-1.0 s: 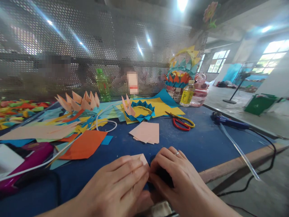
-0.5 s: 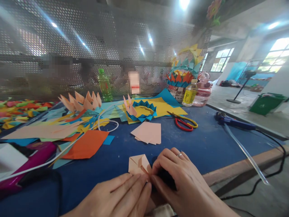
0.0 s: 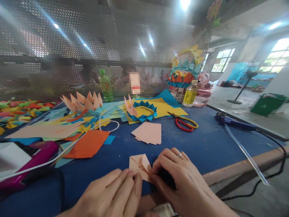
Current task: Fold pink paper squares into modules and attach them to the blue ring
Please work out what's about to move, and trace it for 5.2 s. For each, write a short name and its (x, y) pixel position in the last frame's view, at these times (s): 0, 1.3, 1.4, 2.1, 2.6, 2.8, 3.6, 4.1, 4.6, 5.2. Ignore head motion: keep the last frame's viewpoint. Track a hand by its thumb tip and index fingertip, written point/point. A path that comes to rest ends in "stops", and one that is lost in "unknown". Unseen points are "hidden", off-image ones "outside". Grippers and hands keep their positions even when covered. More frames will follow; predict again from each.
folded pink paper piece: (140, 167) (144, 170) (143, 169) (135, 157) (128, 140) (129, 143) (137, 159) (137, 159) (138, 156) (139, 154)
left hand: (148, 206)/(139, 182) (138, 162)/(144, 157) (141, 156)/(147, 149) (139, 148)/(134, 153) (128, 138)/(125, 145) (128, 142)/(127, 147) (129, 166)/(133, 171) (134, 170)/(140, 160) (134, 164)/(138, 166) (136, 157)/(134, 164)
right hand: (154, 172)/(155, 178) (164, 179)/(155, 172) (163, 177)/(155, 171) (154, 161)/(152, 145) (126, 141)/(129, 144) (123, 141)/(129, 137) (146, 158)/(138, 152) (142, 164)/(142, 160) (144, 160)/(144, 162) (145, 159)/(147, 160)

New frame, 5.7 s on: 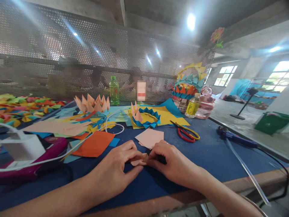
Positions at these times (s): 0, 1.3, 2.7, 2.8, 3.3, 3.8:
left hand: (141, 163)/(144, 161) (140, 159)/(138, 165) (131, 176)/(138, 173) (130, 177)/(137, 175) (130, 179)/(139, 172) (128, 176)/(133, 177)
right hand: (148, 162)/(152, 165) (147, 159)/(153, 159) (160, 165)/(153, 172) (162, 165)/(156, 172) (142, 152)/(138, 152) (139, 147)/(141, 154)

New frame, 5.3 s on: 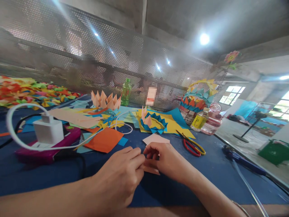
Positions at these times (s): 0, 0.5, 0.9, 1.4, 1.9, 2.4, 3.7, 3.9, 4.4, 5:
left hand: (136, 178)/(138, 178) (136, 176)/(138, 179) (137, 176)/(138, 178) (135, 177)/(146, 177) (138, 191)/(154, 183) unknown
right hand: (147, 163)/(144, 157) (145, 160)/(143, 155) (146, 163)/(143, 157) (157, 160)/(146, 161) (161, 175)/(151, 178) (154, 177)/(149, 182) (152, 170)/(156, 175) (153, 170)/(157, 175) (154, 170)/(157, 175) (156, 165)/(156, 165)

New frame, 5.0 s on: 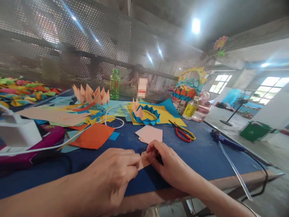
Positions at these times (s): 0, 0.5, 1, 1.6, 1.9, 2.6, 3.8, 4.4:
left hand: (128, 176)/(135, 181) (130, 163)/(140, 171) (129, 164)/(142, 171) (125, 177)/(139, 184) (125, 180)/(135, 186) unknown
right hand: (149, 156)/(148, 155) (150, 158)/(148, 160) (146, 166)/(146, 169) (144, 167)/(146, 169) (145, 165)/(147, 169) (145, 166)/(147, 167) (147, 160)/(149, 157) (152, 158)/(149, 158)

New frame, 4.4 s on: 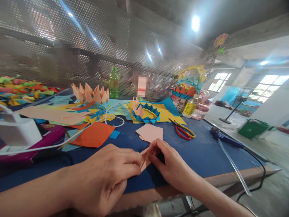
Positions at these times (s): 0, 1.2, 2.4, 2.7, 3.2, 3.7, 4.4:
folded pink paper piece: (145, 159) (143, 155) (144, 165) (146, 165) (145, 167) (140, 165) (141, 164)
left hand: (126, 175)/(140, 180) (132, 149)/(142, 149) (139, 167)/(141, 174) (143, 168)/(142, 173) (145, 167)/(144, 169) (134, 160)/(141, 162) (138, 168)/(140, 177)
right hand: (153, 156)/(150, 155) (151, 159)/(146, 161) (153, 165)/(140, 169) (160, 167)/(145, 170) (154, 165)/(150, 172) (147, 165)/(147, 165) (146, 165)/(147, 166)

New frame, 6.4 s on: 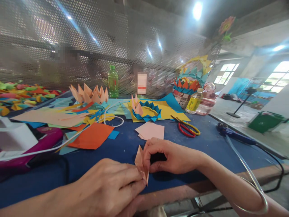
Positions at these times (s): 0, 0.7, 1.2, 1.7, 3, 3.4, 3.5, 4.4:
left hand: (139, 192)/(151, 189) (139, 196)/(148, 193) (142, 195)/(152, 190) (142, 196)/(153, 188) (145, 211)/(150, 194) (140, 216)/(154, 196) (135, 209)/(156, 188) (141, 216)/(154, 194)
right hand: (147, 173)/(150, 174) (147, 173)/(152, 171) (145, 168)/(146, 169) (144, 168)/(145, 169) (147, 168)/(144, 167) (147, 167)/(145, 166) (146, 167)/(145, 167) (146, 162)/(144, 158)

